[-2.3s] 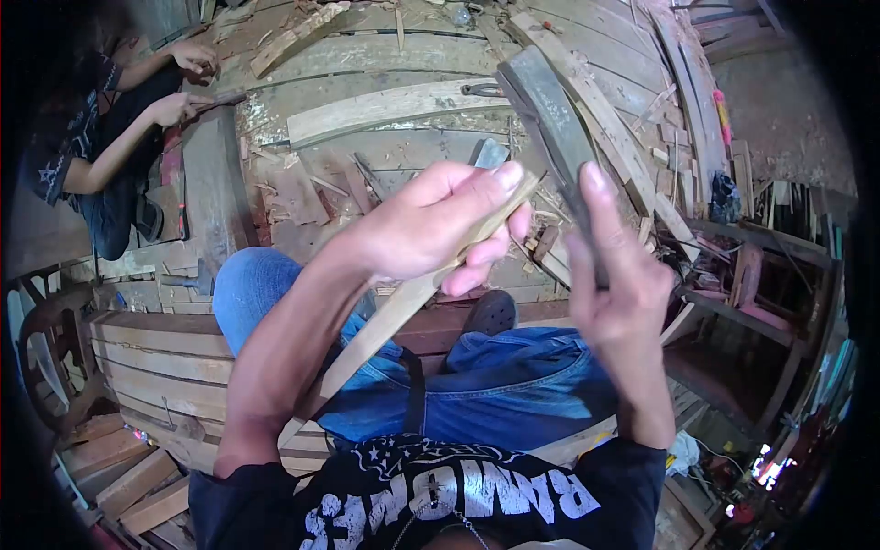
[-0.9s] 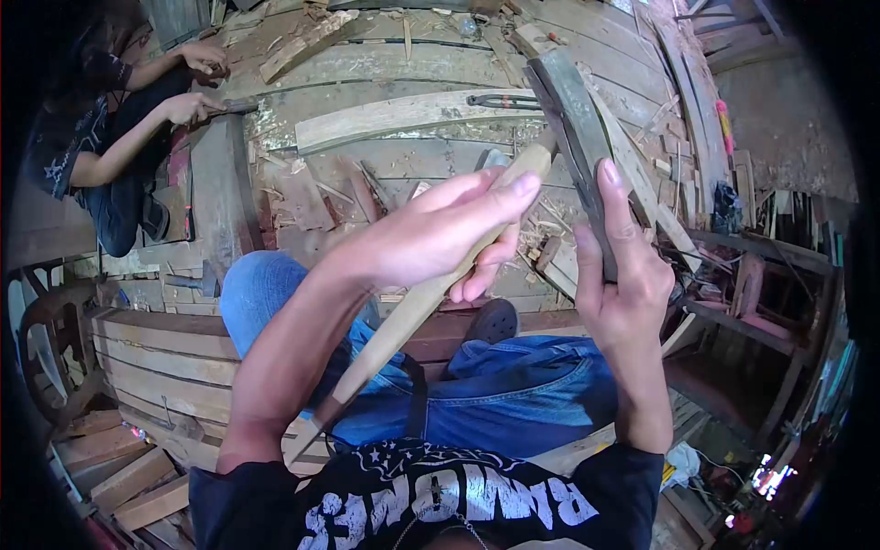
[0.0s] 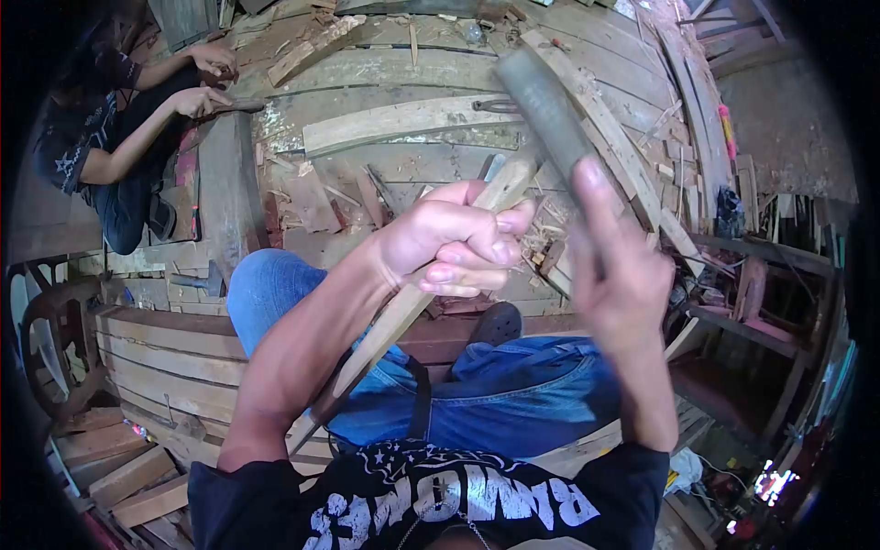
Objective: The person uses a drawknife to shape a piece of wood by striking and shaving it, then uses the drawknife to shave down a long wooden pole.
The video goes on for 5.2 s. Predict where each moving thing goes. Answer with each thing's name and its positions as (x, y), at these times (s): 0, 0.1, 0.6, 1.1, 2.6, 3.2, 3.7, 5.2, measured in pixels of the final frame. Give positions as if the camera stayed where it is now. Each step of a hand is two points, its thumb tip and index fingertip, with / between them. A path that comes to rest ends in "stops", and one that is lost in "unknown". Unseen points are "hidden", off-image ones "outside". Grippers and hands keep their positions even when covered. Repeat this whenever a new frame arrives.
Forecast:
long light wooden stick: (401, 311) (407, 313) (409, 301) (409, 317) (437, 357) (417, 416) (414, 438) (400, 386)
sandpaper-wrapped sanding block: (561, 142) (553, 154) (535, 155) (595, 142) (743, 213) (744, 247) (755, 244) (576, 200)
left hand: (506, 254)/(497, 231) (506, 254)/(495, 230) (508, 242)/(494, 221) (503, 276)/(489, 251) (568, 233)/(548, 297) (563, 293)/(499, 364) (585, 344)/(568, 321) (521, 194)/(543, 287)
right hand: (570, 241)/(566, 182) (579, 238)/(578, 174) (585, 237)/(578, 173) (601, 216)/(616, 150) (588, 258)/(592, 174) (575, 307)/(578, 238) (600, 298)/(588, 227) (589, 294)/(605, 235)

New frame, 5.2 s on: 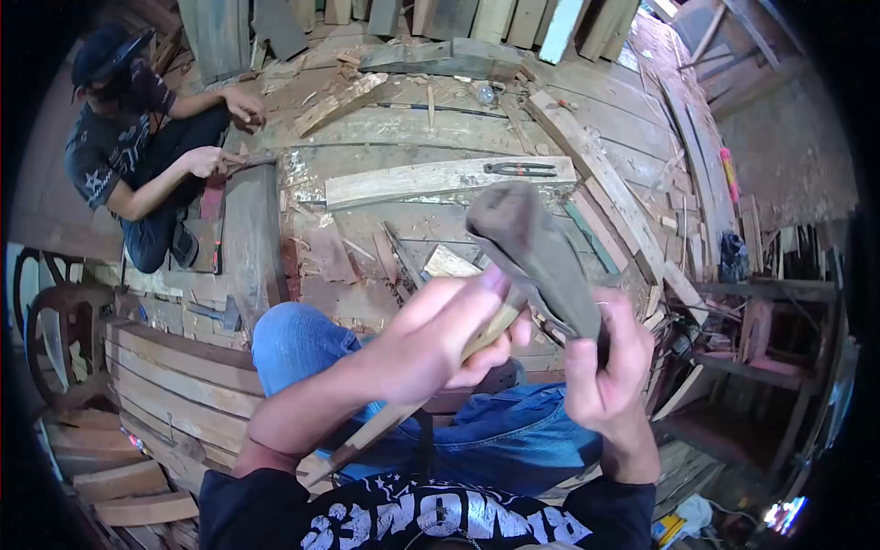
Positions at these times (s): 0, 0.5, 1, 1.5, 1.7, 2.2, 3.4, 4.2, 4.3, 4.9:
long light wooden stick: (403, 410) (397, 387) (402, 379) (409, 373) (415, 373) (421, 371) (434, 390) (441, 401) (422, 396) (467, 410)
sandpaper-wrapped sanding block: (550, 268) (549, 253) (555, 232) (560, 242) (556, 234) (558, 262) (543, 277) (540, 290) (583, 299) (673, 244)
left hand: (501, 267)/(521, 338) (493, 242)/(502, 319) (495, 239)/(503, 310) (509, 239)/(505, 307) (512, 246)/(508, 313) (522, 272)/(524, 319) (521, 277)/(489, 334) (526, 280)/(488, 346) (514, 267)/(475, 344) (544, 294)/(541, 362)
right hand: (558, 344)/(575, 295) (543, 322)/(572, 285) (547, 307)/(573, 272) (563, 303)/(587, 269) (557, 295)/(585, 261) (558, 317)/(588, 281) (557, 329)/(598, 287) (562, 337)/(604, 292) (589, 333)/(625, 297) (561, 323)/(564, 297)

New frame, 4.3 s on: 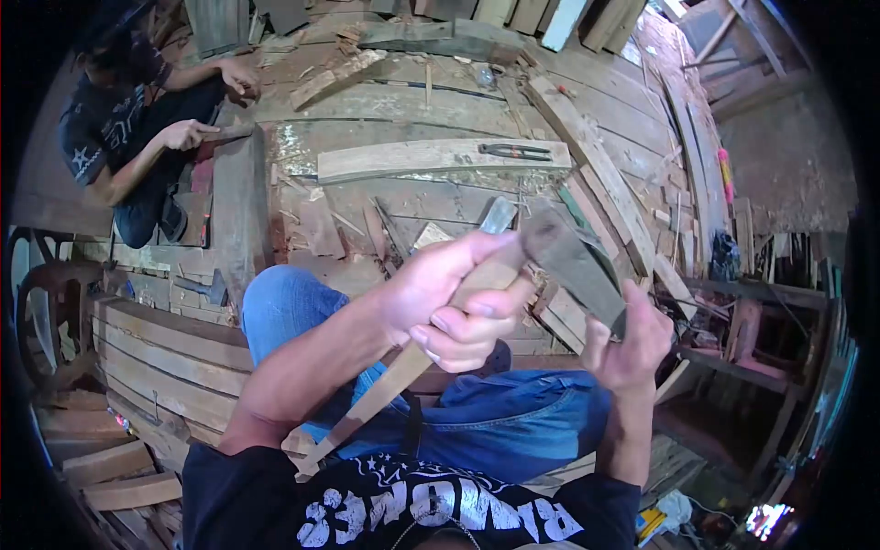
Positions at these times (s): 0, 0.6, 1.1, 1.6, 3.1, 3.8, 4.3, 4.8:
long light wooden stick: (410, 364) (457, 381) (394, 392) (377, 385) (414, 366) (419, 368) (430, 362) (435, 374)
sandpaper-wrapped sanding block: (579, 274) (674, 219) (564, 246) (562, 249) (584, 258) (583, 256) (585, 257) (592, 253)
left hand: (510, 233)/(467, 309) (540, 263)/(536, 334) (536, 269)/(523, 272) (534, 278)/(522, 283) (529, 245)/(507, 331) (544, 256)/(529, 320) (533, 239)/(516, 317) (532, 242)/(514, 325)
right hand: (584, 309)/(622, 274) (557, 293)/(561, 266) (569, 298)/(605, 235) (573, 307)/(601, 242) (580, 315)/(618, 253) (585, 311)/(621, 248) (576, 314)/(617, 254) (584, 299)/(626, 240)

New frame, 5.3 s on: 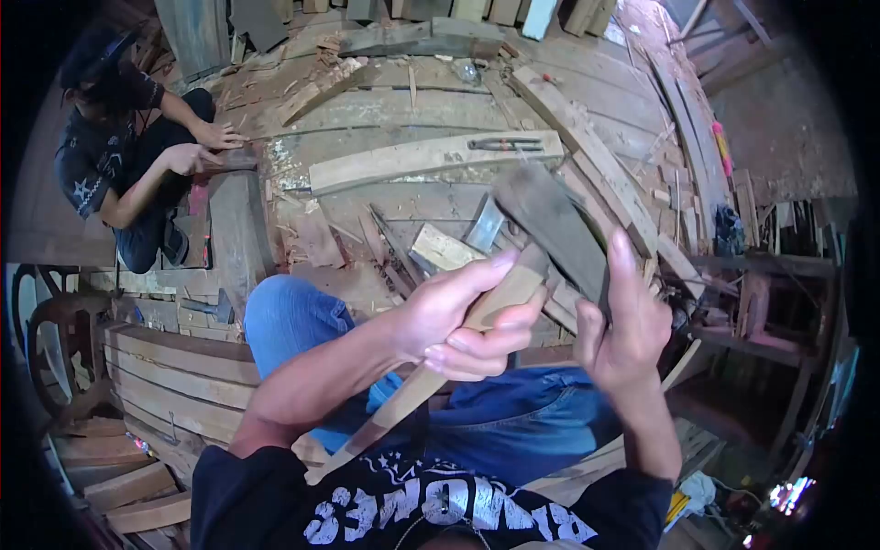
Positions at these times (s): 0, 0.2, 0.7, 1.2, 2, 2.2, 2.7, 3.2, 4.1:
long light wooden stick: (424, 382) (418, 379) (424, 382) (395, 368) (368, 394) (355, 392) (346, 395) (356, 387) (387, 396)
sandpaper-wrapped sanding block: (562, 238) (566, 250) (562, 233) (661, 231) (496, 187) (475, 226) (506, 226) (515, 233) (518, 210)
left hand: (502, 239)/(489, 322) (497, 227)/(486, 318) (501, 234)/(486, 321) (459, 202)/(441, 299) (441, 255)/(477, 254) (443, 264)/(458, 250) (463, 266)/(460, 242) (461, 259)/(477, 273) (467, 256)/(491, 316)
right hand: (559, 288)/(590, 222) (564, 296)/(599, 233) (559, 286)/(589, 220) (630, 276)/(661, 216) (514, 260)/(538, 168) (506, 296)/(502, 225) (520, 284)/(516, 226) (529, 288)/(529, 234) (539, 290)/(545, 235)

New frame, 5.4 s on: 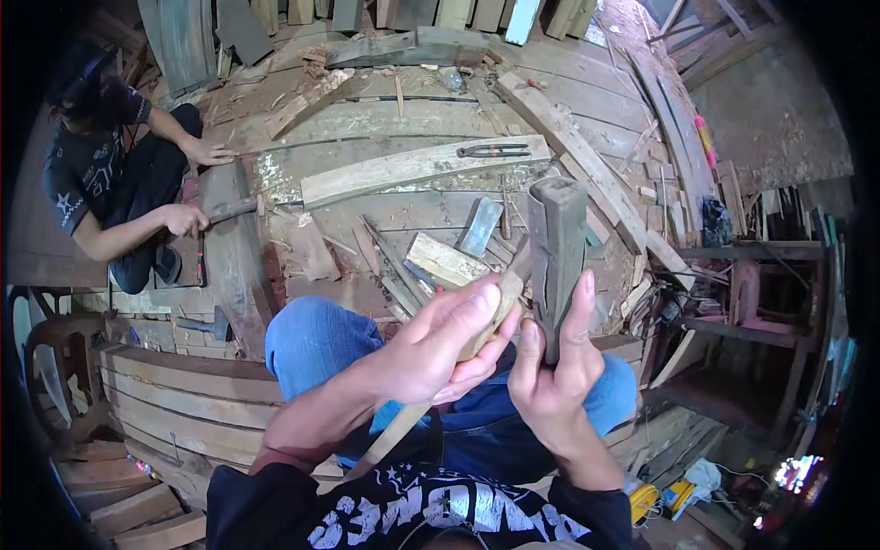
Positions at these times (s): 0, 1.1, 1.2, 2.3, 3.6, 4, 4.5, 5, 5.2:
long light wooden stick: (414, 411) (414, 403) (410, 398) (403, 391) (375, 419) (396, 438) (381, 415) (373, 401) (366, 393)
sandpaper-wrapped sanding block: (557, 264) (559, 224) (536, 251) (533, 212) (610, 188) (619, 202) (539, 209) (534, 212) (488, 235)
left hand: (487, 275)/(509, 329) (478, 264)/(501, 321) (475, 266)/(496, 319) (471, 256)/(491, 321) (449, 295)/(472, 355) (506, 352)/(494, 348) (490, 305)/(481, 274) (485, 287)/(468, 292) (469, 275)/(458, 273)
right hand: (526, 311)/(578, 259) (523, 298)/(572, 243) (518, 307)/(559, 254) (522, 287)/(556, 229) (519, 287)/(515, 241) (527, 305)/(513, 266) (532, 284)/(559, 199) (552, 282)/(542, 218) (512, 307)/(489, 255)

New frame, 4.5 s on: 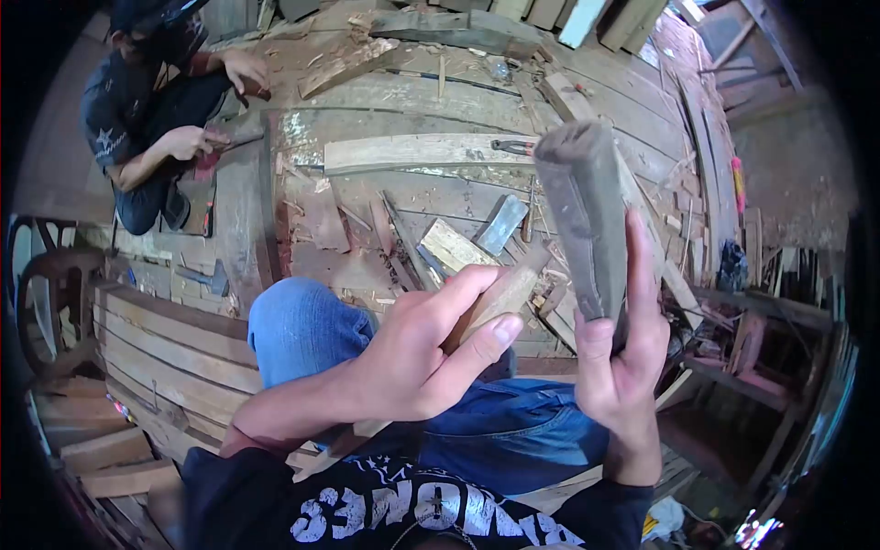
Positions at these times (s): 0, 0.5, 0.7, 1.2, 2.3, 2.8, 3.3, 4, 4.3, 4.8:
long light wooden stick: (371, 428) (364, 409) (358, 398) (364, 402) (382, 413) (383, 415) (364, 416) (373, 412) (375, 407) (373, 418)
sandpaper-wrapped sanding block: (593, 231) (580, 230) (524, 245) (533, 247) (512, 221) (498, 216) (493, 219) (490, 225) (492, 273) (488, 260)
left hand: (515, 328)/(510, 288) (513, 306)/(490, 305) (497, 288)/(483, 281) (494, 292)/(494, 286) (475, 284)/(490, 323) (468, 283)/(484, 326) (456, 280)/(475, 328) (480, 296)/(487, 326) (459, 339)/(485, 328) (476, 348)/(481, 332)
right hand: (566, 314)/(617, 225) (581, 309)/(591, 241) (533, 328)/(525, 270) (549, 319)/(537, 270) (550, 321)/(512, 273) (545, 324)/(502, 277) (536, 322)/(492, 272) (539, 322)/(493, 276) (537, 350)/(494, 318) (531, 340)/(485, 304)

